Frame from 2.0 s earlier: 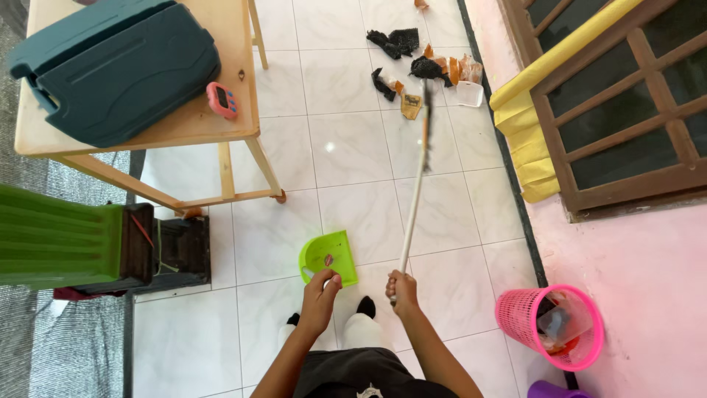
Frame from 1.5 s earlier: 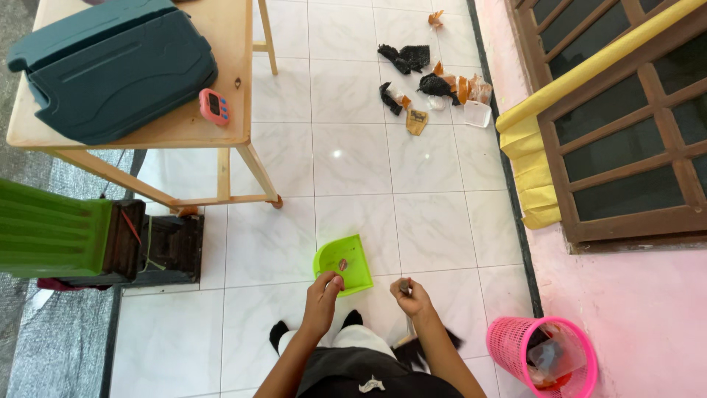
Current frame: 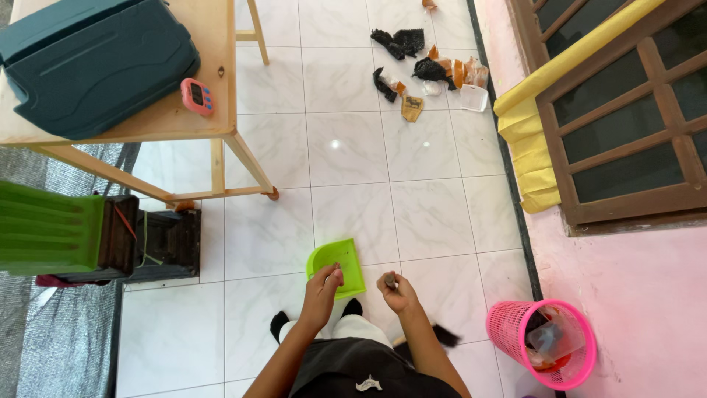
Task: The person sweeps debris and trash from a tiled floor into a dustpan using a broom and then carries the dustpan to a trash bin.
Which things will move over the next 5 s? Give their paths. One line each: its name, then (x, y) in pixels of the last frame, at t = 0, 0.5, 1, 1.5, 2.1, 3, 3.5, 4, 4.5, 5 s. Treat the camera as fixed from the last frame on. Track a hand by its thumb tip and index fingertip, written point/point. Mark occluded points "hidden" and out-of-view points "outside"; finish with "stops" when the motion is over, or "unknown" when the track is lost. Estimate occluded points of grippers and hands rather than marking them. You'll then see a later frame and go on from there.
broom with black bristles: (407, 323) (376, 199) (448, 235) (429, 302) (459, 199) (416, 255) (445, 206) (447, 306) (411, 225) (485, 221)
green long-handled dustpan: (336, 266) (325, 264) (346, 256) (368, 259) (395, 241) (364, 269) (378, 253) (377, 263) (374, 257) (406, 230)
left hand: (337, 272)/(340, 278) (339, 277)/(339, 286) (353, 276)/(353, 283) (366, 277)/(367, 284) (402, 271)/(398, 277) (379, 281)/(377, 288) (389, 276)/(387, 282) (390, 281)/(387, 288) (388, 279)/(384, 284) (412, 267)/(407, 269)
right hand: (389, 269)/(391, 270) (402, 251)/(400, 249) (402, 288)/(405, 292) (418, 265)/(421, 267) (444, 285)/(443, 281) (416, 264)/(421, 269) (441, 278)/(439, 275) (424, 279)/(426, 283) (425, 259)/(426, 261) (447, 299)/(446, 299)

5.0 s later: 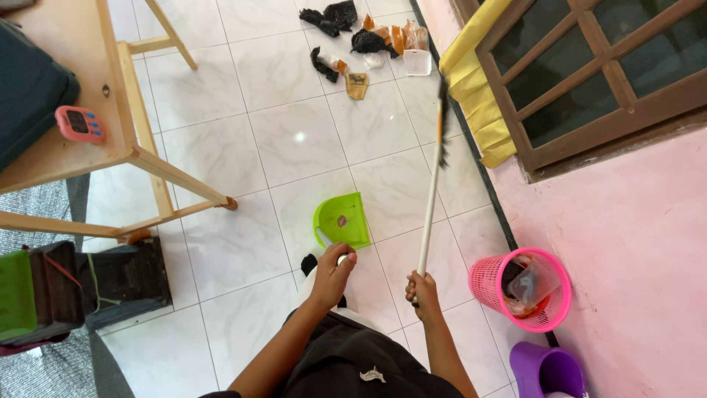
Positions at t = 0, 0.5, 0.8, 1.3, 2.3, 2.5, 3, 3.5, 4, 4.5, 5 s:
broom with black bristles: (433, 190) (420, 255) (365, 164) (434, 172) (483, 126) (502, 166) (466, 160) (491, 144) (515, 222) (523, 229) (513, 207)
green long-handled dustpan: (341, 220) (343, 217) (328, 202) (340, 163) (468, 127) (473, 113) (468, 80) (496, 99) (543, 116) (549, 117) (523, 99)
left hand: (353, 256)/(351, 260) (343, 222)/(343, 235) (345, 211)/(343, 223) (362, 183)/(359, 189) (488, 136)/(479, 146) (493, 125)/(484, 134) (473, 99)/(464, 106) (493, 113)/(486, 118) (544, 129)/(533, 134) (554, 134)/(541, 138) (525, 108)/(518, 115)
right hand: (411, 275)/(410, 276) (389, 242)/(394, 245) (390, 210)/(390, 211) (398, 222)/(402, 225) (512, 206)/(511, 202) (504, 231)/(509, 236) (437, 187)/(438, 192) (467, 200)/(468, 208) (502, 241)/(495, 246) (540, 256)/(525, 248) (521, 223)/(510, 220)

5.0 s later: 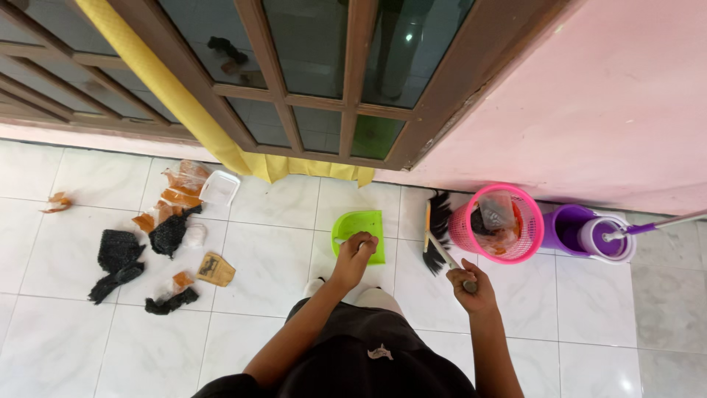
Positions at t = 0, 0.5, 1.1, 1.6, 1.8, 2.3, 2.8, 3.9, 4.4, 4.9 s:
broom with black bristles: (444, 253) (417, 248) (420, 255) (352, 228) (316, 226) (352, 225) (409, 229) (446, 248) (421, 240) (323, 206)
green long-handled dustpan: (358, 233) (322, 243) (336, 247) (327, 254) (318, 253) (318, 248) (350, 256) (372, 251) (324, 231) (253, 212)
left hand: (371, 243)/(373, 247) (344, 246)/(341, 258) (357, 250)/(353, 262) (352, 260)/(347, 269) (342, 260)/(342, 265) (347, 249)/(343, 260) (369, 250)/(370, 261) (393, 253)/(389, 265) (342, 230)/(338, 244) (282, 221)/(284, 231)
right hand: (466, 261)/(457, 267) (425, 254)/(425, 261) (421, 274)/(427, 281) (371, 261)/(376, 253) (351, 254)/(348, 250) (418, 259)/(415, 251) (436, 258)/(447, 254) (479, 292)/(487, 292) (414, 278)/(428, 280) (347, 249)/(357, 244)

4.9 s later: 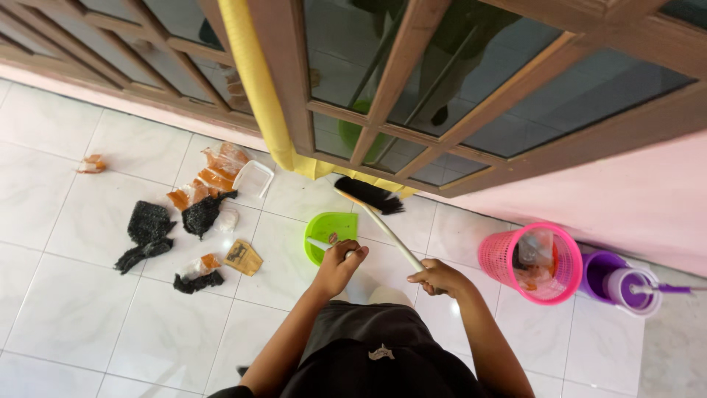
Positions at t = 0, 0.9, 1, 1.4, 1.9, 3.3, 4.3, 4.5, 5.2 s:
broom with black bristles: (388, 231) (245, 228) (267, 228) (329, 302) (146, 370) (84, 330) outside (241, 397) outside
green long-handled dustpan: (331, 235) (268, 339) (260, 359) outside outside outside outside outside outside
white plastic food container: (253, 180) (178, 225) (192, 224) stops
brown paper packet: (243, 258) (243, 258) (243, 258) (243, 258) (147, 266) (66, 269) (72, 248) stops
twisted black plastic scrap: (198, 283) (198, 283) (198, 283) (198, 283) (101, 315) outside stops
small orange and clear wrapper: (205, 263) (205, 263) (205, 263) (205, 263) (102, 291) (15, 287) stops
flat black plastic bag: (148, 230) (148, 230) (148, 230) (148, 230) (46, 383) outside (62, 205) stops
large orange and clear plastic wrapper: (220, 171) (173, 191) (168, 201) stops
left hand: (363, 250)/(359, 258) (310, 337)/(314, 337) (303, 360)/(309, 357) outside outside outside outside outside outside
right hand: (408, 280)/(417, 275) (339, 242)/(337, 241) (338, 255)/(342, 255) (306, 299)/(309, 297) (210, 347)/(207, 351) (161, 319)/(162, 313) (281, 386)/(293, 396) (253, 333)/(259, 337) (221, 396)/outside

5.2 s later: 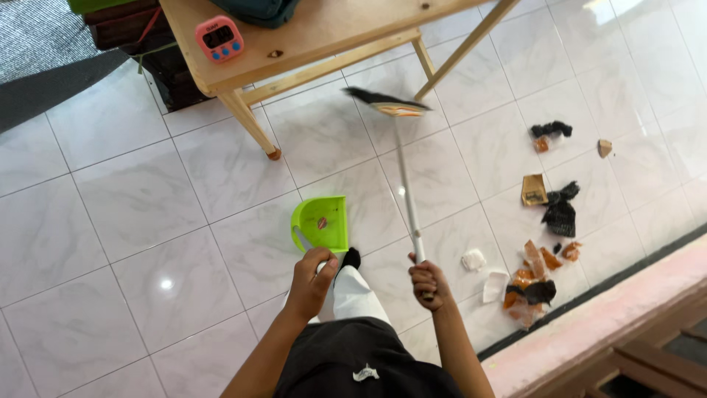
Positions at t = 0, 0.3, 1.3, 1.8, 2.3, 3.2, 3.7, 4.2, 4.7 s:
broom with black bristles: (405, 182) (333, 170) (420, 181) (291, 259) (241, 268) (455, 216) (371, 122) (425, 161) (452, 182)
green long-handled dustpan: (320, 223) (316, 203) (294, 228) (204, 326) (208, 358) (400, 255) (398, 163) (399, 134) (410, 215)
left hand: (334, 264)/(332, 267) (335, 252)/(335, 254) (320, 269)/(320, 270) (234, 364)/(240, 358) outside (389, 300)/(388, 301) (409, 210)/(401, 213) (424, 197)/(411, 201) (429, 258)/(421, 257)
right hand: (420, 266)/(414, 257) (389, 231)/(380, 226) (436, 231)/(436, 233) (352, 287)/(346, 288) (309, 289)/(294, 296) (475, 283)/(466, 277) (396, 174)/(388, 174) (459, 218)/(447, 209) (449, 242)/(450, 243)

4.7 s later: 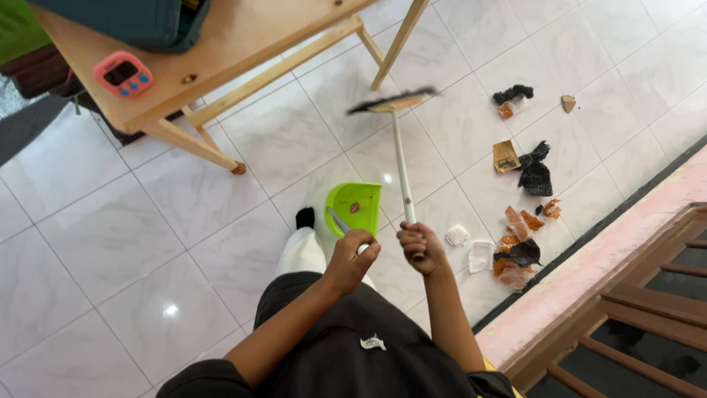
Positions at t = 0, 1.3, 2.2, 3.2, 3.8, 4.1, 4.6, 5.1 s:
broom with black bristles: (401, 166) (488, 119) (526, 65) (599, 56) outside outside outside outside
green long-handled dustpan: (353, 209) (446, 132) (513, 17) outside outside outside outside outside
twisted black plastic scrap: (513, 94) (513, 94) (513, 94) (627, 21) (603, 119) stops
small orange and clear wrapper: (507, 109) (507, 109) (507, 109) (567, 103) (568, 144) stops
left hand: (378, 248)/(373, 248) (446, 156)/(436, 164) (499, 45)/(486, 59) outside/(573, 12) outside outside outside outside
right hand: (409, 225)/(410, 226) (483, 197)/(478, 190) (502, 136)/(502, 133) (572, 102)/(572, 106) (558, 4)/(553, 5) (596, 28)/(589, 29) outside outside

